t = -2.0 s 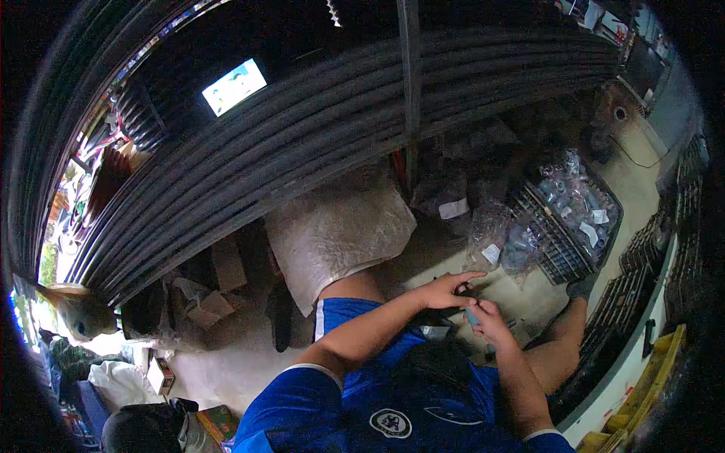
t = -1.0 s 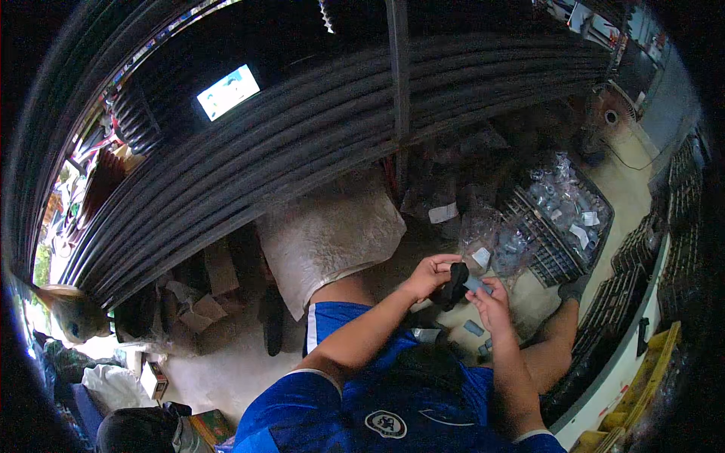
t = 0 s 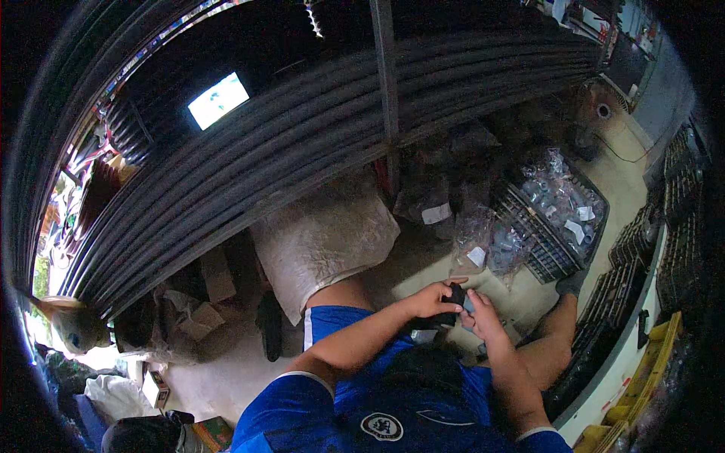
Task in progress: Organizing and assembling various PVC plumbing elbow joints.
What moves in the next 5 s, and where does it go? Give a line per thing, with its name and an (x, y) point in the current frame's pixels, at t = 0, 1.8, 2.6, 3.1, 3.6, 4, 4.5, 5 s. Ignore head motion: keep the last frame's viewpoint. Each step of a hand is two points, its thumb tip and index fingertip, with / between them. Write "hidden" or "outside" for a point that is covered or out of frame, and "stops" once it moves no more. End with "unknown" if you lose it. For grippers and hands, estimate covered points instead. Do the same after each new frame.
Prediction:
black cloth rag: (451, 302) (453, 287) (452, 287) (445, 278) (467, 286) (443, 275) (455, 286) (462, 283)
grey PVC pipe fitting: (469, 304) (469, 294) (466, 295) (457, 292) (452, 290) (448, 288) hidden hidden
left hand: (460, 311)/(459, 310) (463, 289)/(458, 293) (459, 292)/(457, 289) (456, 274)/(451, 265) (460, 284)/(464, 272) (449, 272)/(447, 270) (450, 271)/(449, 266) (450, 284)/(461, 282)
right hand: (472, 291)/(465, 298) (469, 290)/(466, 285) (465, 292)/(461, 291) (459, 297)/(457, 282) (447, 302)/(447, 287) (445, 298)/(457, 277) (471, 279)/(455, 273) (472, 281)/(469, 280)

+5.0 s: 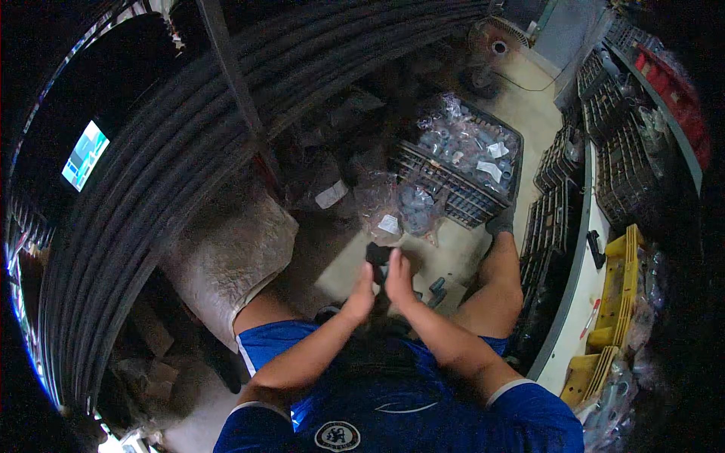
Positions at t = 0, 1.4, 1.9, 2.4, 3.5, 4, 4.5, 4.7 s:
black cloth rag: (379, 259) (340, 236) (322, 238) (327, 237) (371, 269) (377, 279) (376, 275) (371, 275)
grey PVC pipe fitting: hidden hidden hidden (387, 190) (387, 284) hidden hidden hidden
left hand: (365, 265)/(378, 258) (342, 245)/(320, 222) (313, 229)/(310, 227) (321, 225)/(314, 225) (382, 278)/(390, 268) (381, 258)/(381, 254) (376, 252)/(373, 247) (372, 252)/(369, 251)
right hand: (390, 254)/(387, 252) (384, 193)/(387, 184) (389, 208)/(392, 202) (391, 209)/(389, 198) (382, 287)/(378, 262) (392, 269)/(391, 257) (392, 272)/(392, 263) (386, 273)/(386, 266)

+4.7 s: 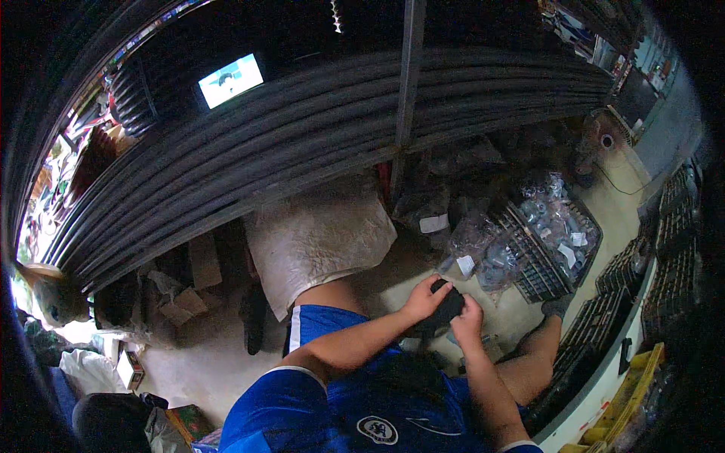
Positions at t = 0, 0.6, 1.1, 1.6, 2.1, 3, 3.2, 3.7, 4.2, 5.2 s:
black cloth rag: (443, 306) (440, 299) (446, 301) (449, 304) (444, 292) (443, 277) (434, 277) (445, 303) (438, 298) (437, 312)
grey PVC pipe fitting: hidden hidden (450, 316) (460, 308) (471, 300) (484, 292) (481, 300) (465, 301) (454, 314) (456, 312)
left hand: (454, 286)/(450, 285) (439, 269)/(439, 280) (451, 283)/(440, 282) (453, 286)/(453, 286) (442, 269)/(447, 274) (445, 285)/(440, 263) (438, 283)/(431, 257) (445, 292)/(448, 278) (443, 322)/(464, 278) (444, 311)/(464, 277)
right hand: (454, 310)/(457, 303) (452, 310)/(455, 303) (453, 309)/(452, 305) (465, 308)/(465, 300) (466, 305)/(478, 293) (477, 298)/(487, 288) (474, 302)/(484, 291) (460, 307)/(469, 294) (459, 310)/(458, 308) (460, 310)/(455, 306)

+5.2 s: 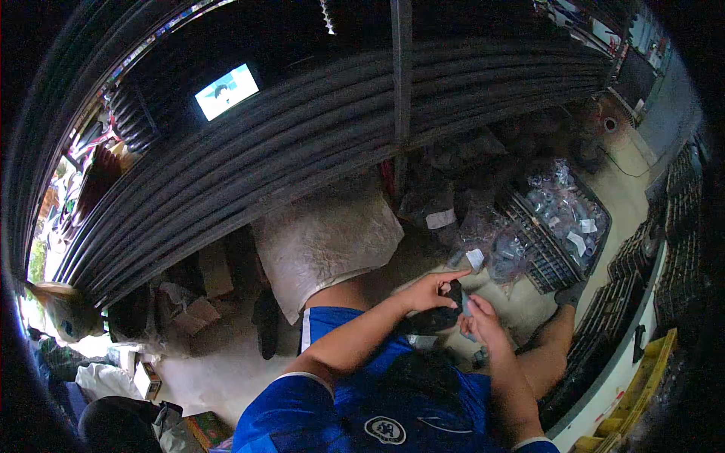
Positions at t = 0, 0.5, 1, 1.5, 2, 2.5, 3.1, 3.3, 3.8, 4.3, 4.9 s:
black cloth rag: (445, 308) (448, 304) (450, 304) (457, 287) (448, 303) (445, 286) (456, 299) (446, 285) (456, 299) (447, 285) (434, 269)
grey PVC pipe fitting: (466, 307) (467, 304) (467, 308) (467, 292) (459, 316) (448, 310) hidden hidden hidden (471, 296) (501, 216)
left hand: (453, 306)/(471, 271) (458, 310)/(469, 275) (455, 302)/(467, 285) (458, 303)/(467, 275) (462, 300)/(457, 285) (455, 282)/(447, 277) (465, 287)/(461, 273) (456, 275)/(447, 270) (457, 309)/(467, 287) (443, 278)/(443, 262) (433, 267)/(435, 256)
right hand: (469, 305)/(464, 300) (467, 306)/(466, 298) (472, 299)/(463, 307) (464, 300)/(469, 290) (465, 306)/(458, 314) (446, 311)/(448, 309) (474, 301)/(463, 307) (458, 303)/(453, 301) (475, 304)/(472, 305) (477, 299)/(472, 293) (499, 218)/(505, 208)

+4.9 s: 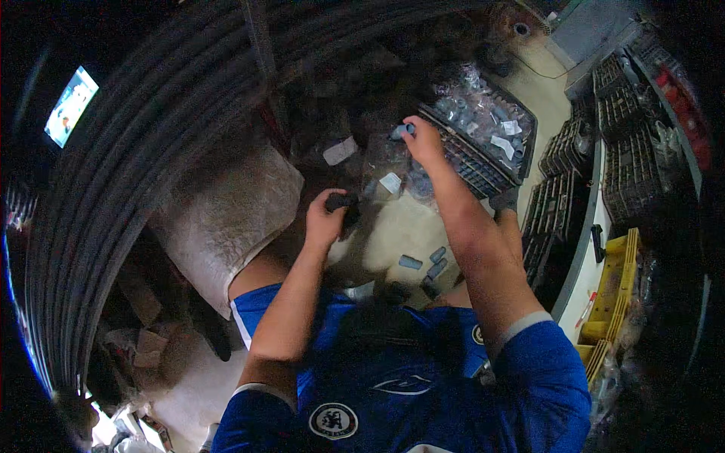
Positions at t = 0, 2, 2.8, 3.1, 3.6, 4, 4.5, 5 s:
black cloth rag: (342, 210) (386, 242) (367, 218) (360, 214) (363, 213) (362, 219) (355, 227) (369, 229)
grey PVC pipe fitting: hidden (399, 257) (387, 232) (384, 225) (383, 224) (383, 229) (416, 204) (395, 219)
left hand: (340, 207)/(339, 195) (392, 262)/(397, 223) (377, 236)/(370, 195) (373, 229)/(362, 193) (376, 229)/(365, 194) (374, 229)/(363, 201) (353, 206)/(353, 204) (368, 223)/(369, 206)
right hand: (400, 134)/(405, 122) (397, 246)/(390, 252) (393, 234)/(386, 236) (391, 230)/(390, 221) (390, 228)/(390, 220) (385, 231)/(385, 227) (431, 203)/(423, 210) (397, 225)/(395, 218)

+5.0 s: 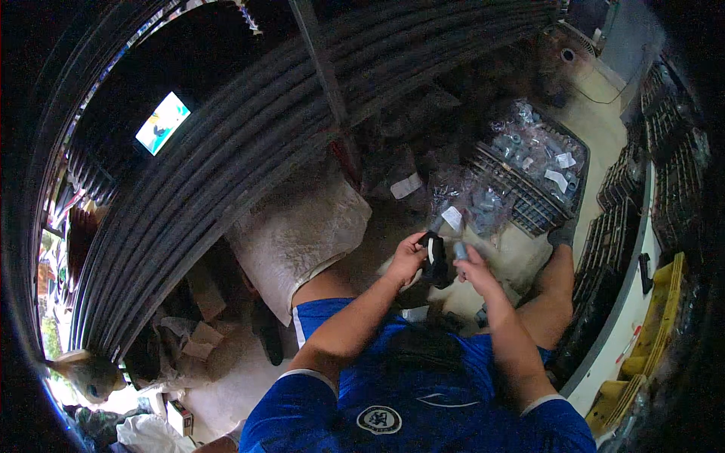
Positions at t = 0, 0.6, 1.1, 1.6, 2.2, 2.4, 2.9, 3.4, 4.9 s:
black cloth rag: (434, 258) (436, 256) (448, 273) (370, 267) (327, 282) (310, 288) (260, 304) (204, 252) (317, 298)
grey PVC pipe fitting: (460, 253) (458, 264) (464, 280) (524, 247) (533, 258) (526, 271) (485, 310) (375, 343) (430, 322)
beige woven sack: (298, 231) (298, 231) (298, 231) (298, 231) (225, 248) (238, 243) (251, 230) stops
left hand: (433, 252)/(437, 238) (436, 259)/(439, 239) (450, 275)/(464, 253) (331, 261)/(342, 248) (262, 232)/(263, 217) (264, 212)/(264, 201) (276, 316)/(249, 303) (230, 262)/(210, 248) (368, 313)/(360, 299)
right hand: (461, 258)/(461, 251) (449, 273)/(450, 253) (453, 286)/(450, 271) (519, 265)/(513, 238) (528, 277)/(521, 257) (525, 286)/(518, 268) (478, 325)/(478, 310) (381, 348)/(349, 336) (423, 340)/(411, 316)

